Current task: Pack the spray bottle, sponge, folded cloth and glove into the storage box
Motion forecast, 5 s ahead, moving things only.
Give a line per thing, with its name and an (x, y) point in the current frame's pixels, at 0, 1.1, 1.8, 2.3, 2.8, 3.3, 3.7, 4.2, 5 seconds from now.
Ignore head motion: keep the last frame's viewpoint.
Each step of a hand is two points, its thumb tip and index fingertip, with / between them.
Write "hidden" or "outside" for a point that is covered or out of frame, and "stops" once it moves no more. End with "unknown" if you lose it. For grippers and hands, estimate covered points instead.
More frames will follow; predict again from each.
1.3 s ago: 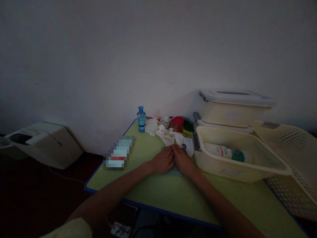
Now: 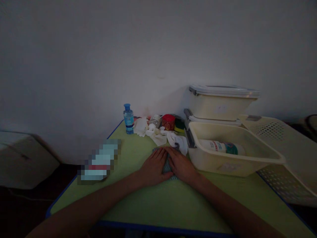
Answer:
left hand: (173, 174)/(169, 151) (159, 171)/(162, 170) (162, 165)/(155, 169) (161, 161)/(155, 166) (160, 158)/(158, 164) (160, 158)/(160, 162) (160, 159)/(159, 160) (159, 159)/(163, 159) (165, 171)/(167, 157)
right hand: (170, 159)/(164, 149) (177, 169)/(174, 169) (174, 163)/(172, 165) (174, 161)/(173, 162) (174, 161)/(173, 161) (173, 160)/(173, 160) (175, 159)/(174, 160) (180, 158)/(171, 154) (168, 170)/(165, 157)

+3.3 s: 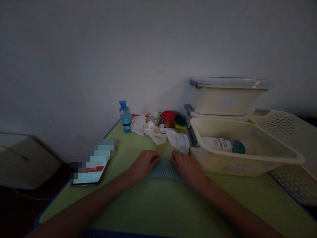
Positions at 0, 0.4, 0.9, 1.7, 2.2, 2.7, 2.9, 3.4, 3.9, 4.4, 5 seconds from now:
green patterned cloth: (165, 170) (167, 169) (168, 169) (166, 168) (166, 169) (167, 168) (166, 169) (166, 170) (163, 160) (160, 166) (160, 162)
left hand: (159, 158)/(160, 161) (159, 158)/(159, 160) (158, 159)/(162, 159) (165, 171)/(166, 156) (165, 172)/(166, 157) (164, 178)/(168, 160) (165, 180)/(168, 160) (168, 181)/(167, 161) (155, 160)/(160, 148) (158, 161)/(161, 157) (150, 157)/(156, 150)
right hand: (174, 160)/(173, 160) (175, 159)/(175, 159) (181, 157)/(171, 153) (168, 170)/(165, 156) (168, 171)/(166, 155) (168, 173)/(166, 156) (168, 176)/(165, 160) (168, 177)/(164, 160) (168, 173)/(167, 156) (177, 171)/(170, 174) (173, 174)/(164, 174)

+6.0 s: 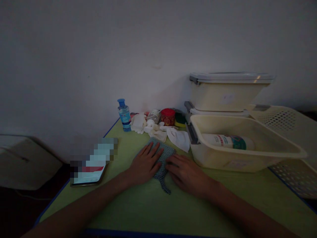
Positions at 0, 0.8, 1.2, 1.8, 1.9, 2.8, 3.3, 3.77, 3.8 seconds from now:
left hand: (160, 162)/(163, 149) (160, 164)/(158, 165) (160, 158)/(156, 159) (159, 156)/(155, 156) (159, 154)/(155, 154) (159, 155)/(156, 155) (162, 167)/(161, 166) (163, 170)/(166, 151) (163, 170)/(166, 151)
right hand: (170, 172)/(165, 171) (168, 170)/(166, 173) (165, 179)/(161, 179) (163, 172)/(164, 170) (163, 172)/(164, 170) (161, 172)/(157, 173) (167, 166)/(166, 169) (165, 168)/(167, 170) (165, 168)/(167, 169)

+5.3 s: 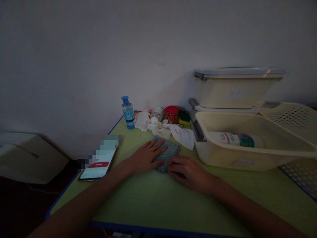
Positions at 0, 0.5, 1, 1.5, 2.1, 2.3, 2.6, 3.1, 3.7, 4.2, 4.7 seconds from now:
green patterned cloth: (164, 155) (165, 155) (163, 157) (165, 160) (165, 161) (165, 160) (164, 161) (165, 161) (168, 160) (171, 159) (169, 155)
left hand: (164, 162)/(167, 147) (164, 153)/(169, 144) (165, 159)/(167, 141) (171, 167)/(169, 145) (166, 161)/(166, 143) unknown
right hand: (170, 172)/(167, 175) (171, 175)/(170, 178) (170, 175)/(169, 178) (164, 166)/(166, 148) (166, 169)/(165, 152) (165, 179)/(164, 174) (169, 178)/(167, 179) (180, 167)/(177, 170) (161, 190)/(161, 177) (169, 182)/(169, 181) (177, 170)/(172, 167)

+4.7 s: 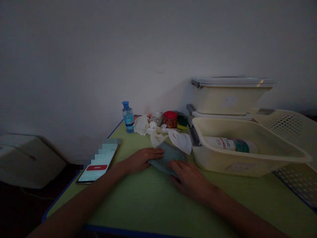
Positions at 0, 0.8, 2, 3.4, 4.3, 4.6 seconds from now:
left hand: (150, 162)/(165, 156) (155, 156)/(152, 160) (155, 154)/(151, 156) (161, 159)/(164, 155) (166, 174)/(168, 156) (166, 174)/(167, 156)
right hand: (173, 174)/(169, 171) (175, 164)/(174, 165) (177, 159)/(177, 159) (170, 165)/(166, 155) (169, 172)/(166, 156) (169, 172)/(166, 156)

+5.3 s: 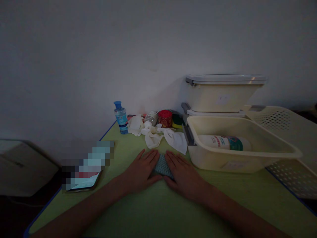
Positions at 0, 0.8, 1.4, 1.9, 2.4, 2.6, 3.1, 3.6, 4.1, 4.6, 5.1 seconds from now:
green patterned cloth: (162, 165) (161, 158) (160, 163) (162, 164) stops
left hand: (162, 176)/(161, 155) (157, 156)/(153, 159) (154, 159)/(159, 154) (160, 172)/(164, 158) (161, 171)/(164, 165) (161, 171)/(164, 167) (159, 175)/(165, 158) (158, 179)/(164, 159) (157, 166)/(157, 171) (155, 169)/(157, 155) (155, 168)/(152, 146)
right hand: (165, 175)/(164, 156) (172, 155)/(169, 152) (166, 167)/(161, 161) (167, 172)/(165, 169) (168, 171)/(168, 171) (168, 171)/(169, 173) (164, 172)/(162, 162) (162, 193)/(161, 160) (168, 169)/(165, 167) (170, 166)/(170, 161) (170, 168)/(169, 152)

